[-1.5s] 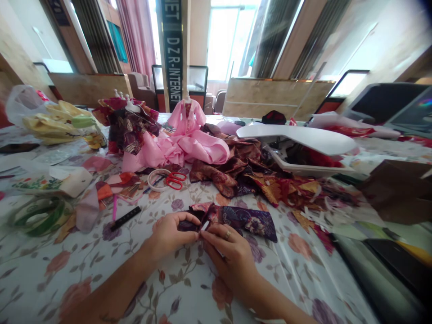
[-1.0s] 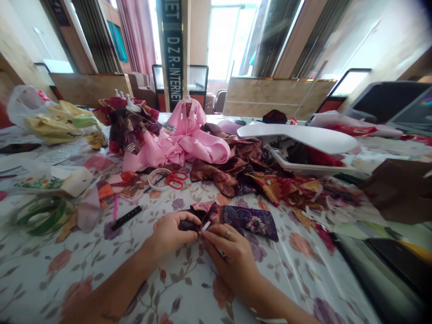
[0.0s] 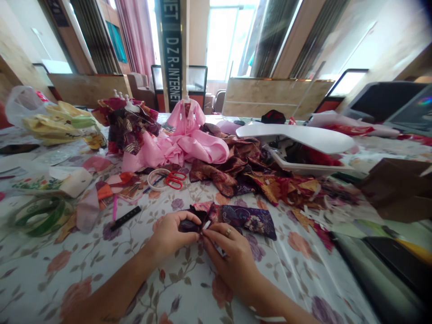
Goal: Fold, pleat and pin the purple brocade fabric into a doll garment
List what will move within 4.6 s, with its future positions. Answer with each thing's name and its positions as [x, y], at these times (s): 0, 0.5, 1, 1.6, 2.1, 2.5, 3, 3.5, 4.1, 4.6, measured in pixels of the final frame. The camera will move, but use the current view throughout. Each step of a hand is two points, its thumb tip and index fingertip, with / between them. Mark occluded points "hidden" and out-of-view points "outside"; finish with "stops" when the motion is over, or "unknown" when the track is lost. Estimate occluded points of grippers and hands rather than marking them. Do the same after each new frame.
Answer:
purple brocade fabric: [228, 219] [228, 218] [228, 219] [226, 218] [221, 222] [220, 222] [224, 222] [224, 224] [218, 217] [219, 215]
white tape backing strip: [207, 225] [208, 226] [208, 227] [208, 226] [213, 220] [214, 217] [327, 197] [330, 197] hidden hidden
left hand: [200, 236]/[199, 224] [200, 238]/[200, 226] [200, 238]/[200, 226] [200, 239]/[198, 226] [199, 240]/[198, 226] [199, 240]/[198, 227] [194, 235]/[193, 223] [192, 239]/[192, 227] [183, 238]/[188, 225] [183, 237]/[187, 224]
right hand: [208, 237]/[200, 234] [208, 237]/[201, 238] [207, 237]/[201, 237] [216, 225]/[210, 224] [222, 216]/[216, 216] [225, 215]/[220, 216] [331, 192]/[328, 191] [321, 190]/[321, 194] [201, 225]/[189, 226] [198, 233]/[192, 229]

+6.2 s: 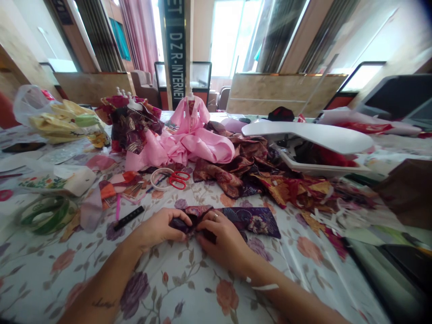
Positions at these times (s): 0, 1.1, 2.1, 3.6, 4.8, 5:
left hand: [187, 239]/[191, 225] [176, 226]/[176, 213] [187, 232]/[188, 227] [188, 232]/[193, 231] [185, 226]/[187, 226] [185, 227]/[187, 226]
right hand: [201, 235]/[195, 232] [198, 235]/[199, 236] [200, 236]/[200, 235] [196, 219]/[196, 205] [192, 221]/[195, 210] [194, 222]/[195, 210]

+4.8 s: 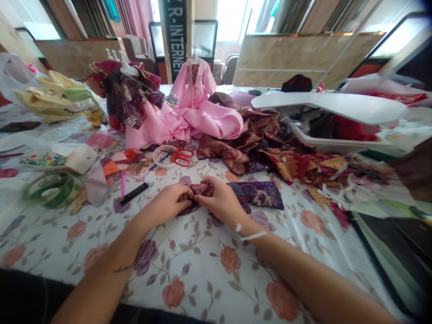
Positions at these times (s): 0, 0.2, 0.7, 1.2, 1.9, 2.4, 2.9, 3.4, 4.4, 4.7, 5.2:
purple brocade fabric: [232, 193] [232, 194] [232, 194] [232, 194] [232, 193] [233, 192] [239, 192] [244, 196] stops
left hand: [191, 201]/[193, 201] [191, 202]/[192, 201] [192, 204]/[191, 206] [193, 205]/[194, 209] [196, 210]/[196, 208] [196, 211]/[199, 216] [202, 208]/[213, 211] [216, 230]/[218, 212] [220, 255]/[215, 215] [207, 249]/[211, 215] [214, 240]/[214, 209]
right hand: [197, 197]/[200, 186] [199, 198]/[200, 186] [201, 200]/[200, 186] [201, 200]/[200, 186] [203, 201]/[201, 184] [207, 199]/[206, 184] [210, 200]/[210, 189] [221, 202]/[220, 187] [216, 203]/[221, 185] [215, 206]/[219, 187] [219, 203]/[220, 187]

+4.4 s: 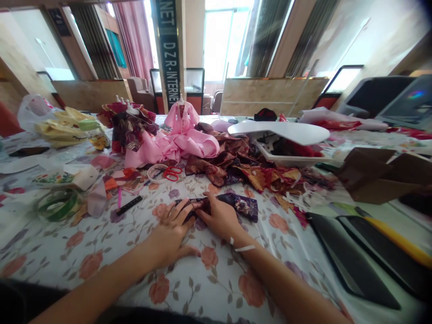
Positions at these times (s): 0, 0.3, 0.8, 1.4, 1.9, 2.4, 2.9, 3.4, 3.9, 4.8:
left hand: [200, 250]/[198, 219] [190, 247]/[194, 219] [195, 239]/[197, 214] [194, 245]/[197, 216] [203, 242]/[201, 216] [193, 250]/[193, 221] [202, 241]/[204, 215] [194, 246]/[197, 221] [186, 248]/[191, 224] [206, 239]/[203, 218]

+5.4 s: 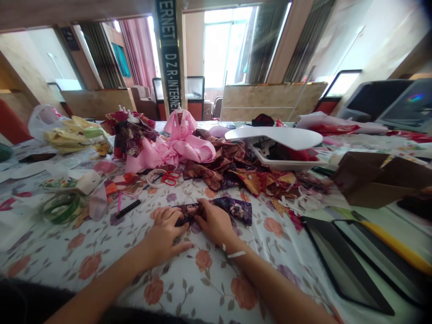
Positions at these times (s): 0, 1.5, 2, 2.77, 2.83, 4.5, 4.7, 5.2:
purple brocade fabric: [214, 207] [213, 207] [214, 207] [212, 213] [209, 214] [204, 210] stops
short white tape piece: [224, 248] [224, 248] [224, 248] [224, 248] [224, 248] hidden [224, 234] [201, 198]
left hand: [191, 246]/[190, 227] [190, 243]/[190, 228] [189, 242]/[189, 226] [190, 229]/[193, 224] [188, 227]/[191, 223] [224, 227]/[227, 235] [220, 223]/[223, 233] [199, 200]/[198, 198]
right hand: [198, 217]/[198, 201] [197, 217]/[198, 202] [198, 216]/[197, 202] [219, 204]/[213, 199] [223, 207]/[216, 205] [201, 203]/[200, 205] [206, 199]/[204, 194] [208, 200]/[208, 203]

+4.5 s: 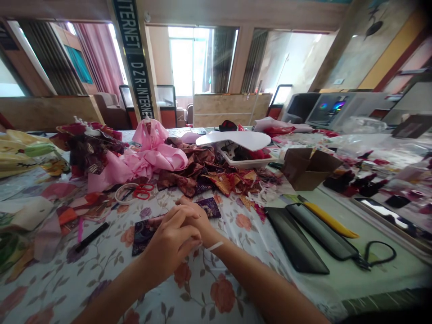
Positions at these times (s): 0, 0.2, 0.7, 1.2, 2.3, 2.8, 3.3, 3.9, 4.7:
short white tape piece: hidden [199, 240] [175, 208] [176, 213] [170, 235] hidden hidden hidden hidden
left hand: [197, 234]/[200, 241] [192, 231]/[195, 241] [170, 211]/[171, 209] [169, 215]/[172, 212] [163, 260]/[166, 241] [164, 258]/[165, 242] [166, 264]/[167, 239] [167, 267]/[167, 239] [168, 269]/[168, 238]
right hand: [176, 212]/[175, 215] [181, 207]/[179, 202] [181, 209]/[181, 212] [175, 208]/[179, 215] [167, 226]/[170, 231] unknown

